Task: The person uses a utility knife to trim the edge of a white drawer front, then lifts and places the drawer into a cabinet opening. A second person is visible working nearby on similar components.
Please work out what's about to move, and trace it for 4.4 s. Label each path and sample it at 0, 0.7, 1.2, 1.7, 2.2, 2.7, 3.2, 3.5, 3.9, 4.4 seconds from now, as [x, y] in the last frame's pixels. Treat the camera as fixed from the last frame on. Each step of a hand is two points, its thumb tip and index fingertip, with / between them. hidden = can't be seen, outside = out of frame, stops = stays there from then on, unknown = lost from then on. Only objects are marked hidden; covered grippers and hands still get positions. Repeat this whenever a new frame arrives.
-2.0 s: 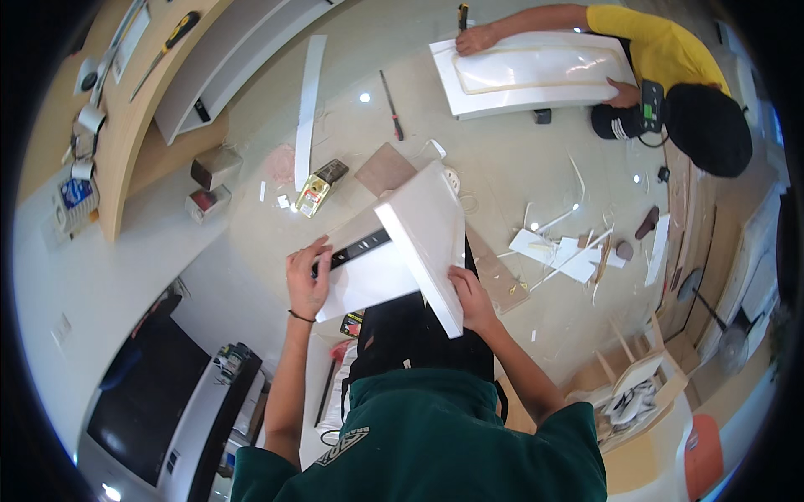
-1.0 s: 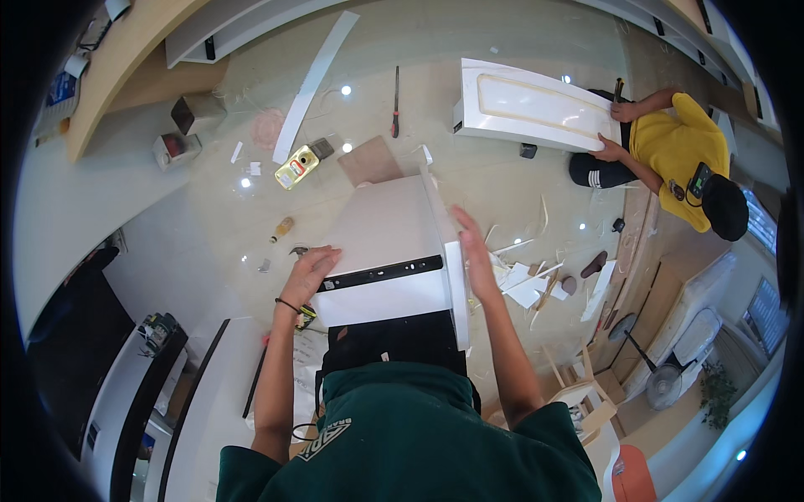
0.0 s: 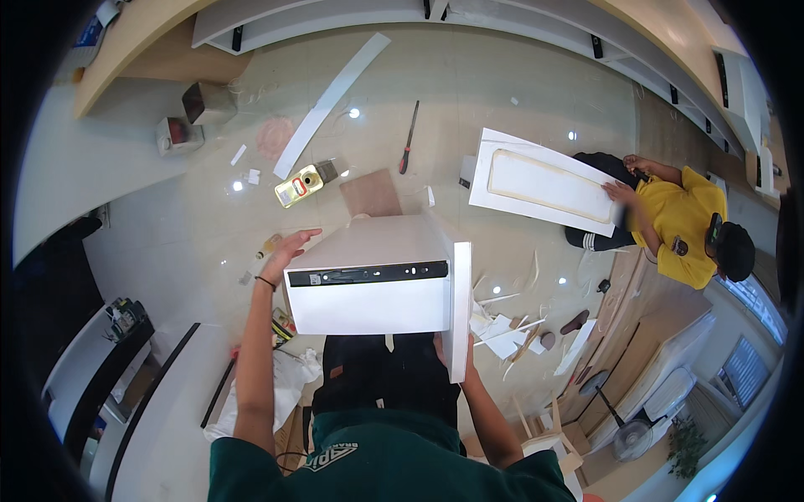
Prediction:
white drawer with black slide rails: [377, 282] [370, 242] [495, 246] [720, 352] [596, 306] [541, 89] outside [634, 7] outside outside
left hand: [305, 231]/[320, 237] [226, 225]/[254, 199] [374, 306]/[352, 277] [299, 296]/[275, 254] unknown
right hand: [436, 333]/[444, 323] [453, 365]/[460, 346] outside unknown

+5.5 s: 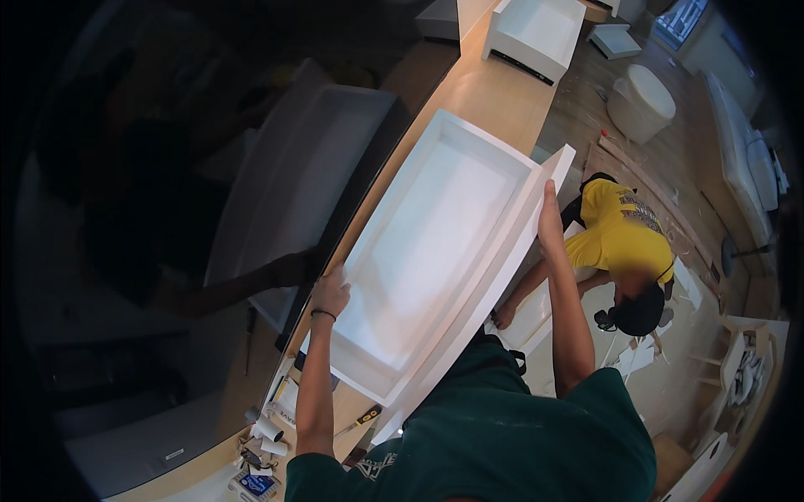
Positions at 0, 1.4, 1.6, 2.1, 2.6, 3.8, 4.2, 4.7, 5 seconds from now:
left hand: [347, 287]/[339, 264] [350, 290]/[338, 276] [348, 285]/[337, 276] [350, 291]/[337, 282] [372, 380]/[379, 377] [371, 418]/[367, 410] [364, 414]/[364, 406] [379, 420]/[366, 412] [379, 423]/[367, 416]
right hand: [553, 183]/[538, 189] [535, 177]/[521, 201] [533, 174]/[518, 198] [522, 158]/[509, 183] [508, 250]/[502, 256] [450, 302]/[446, 291] [445, 317]/[437, 309] [387, 410]/[377, 405] [385, 415]/[376, 411]

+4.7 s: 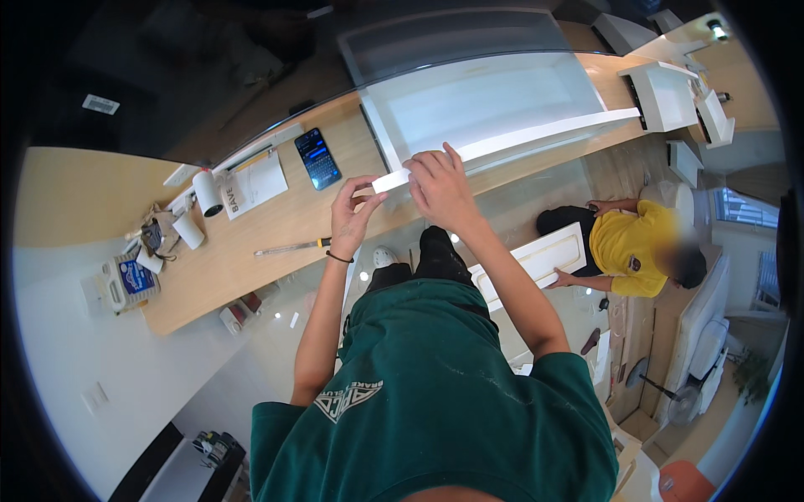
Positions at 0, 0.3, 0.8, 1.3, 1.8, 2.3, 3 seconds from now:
left hand: [384, 196]/[376, 179] [385, 197]/[376, 182] [433, 175]/[426, 163] [488, 152]/[486, 146] [485, 151]/[481, 149] [503, 148]/[495, 148] [434, 180]/[424, 178]
right hand: [412, 182]/[409, 168] [412, 182]/[410, 169] [492, 156]/[491, 144] [564, 134]/[564, 127] [578, 130]/[585, 123] [568, 161]/[580, 158] [624, 122]/[622, 114]

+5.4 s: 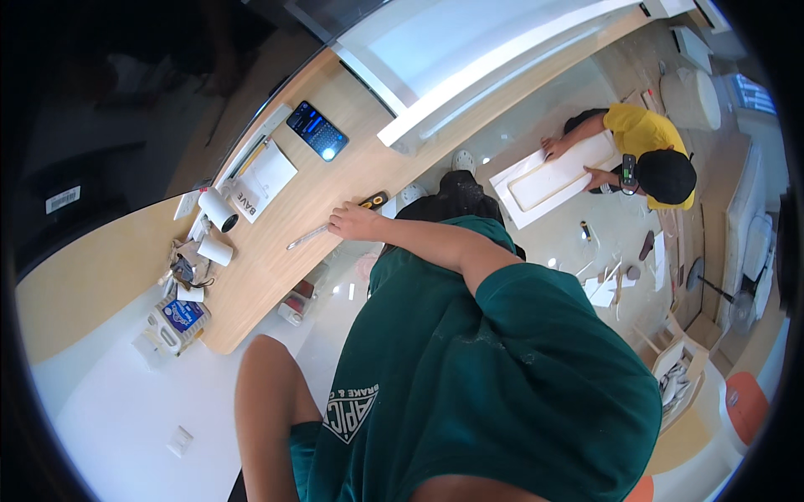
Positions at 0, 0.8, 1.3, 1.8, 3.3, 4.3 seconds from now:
metal file with yellow and black handle: [337, 221] [535, 164] [607, 63] [612, 39] [620, 57] [604, 25]
right hand: [340, 230]/[335, 225] [518, 176]/[518, 162] [614, 65]/[632, 75] [620, 40]/[638, 53] [619, 50]/[635, 60] [608, 35]/[622, 41]

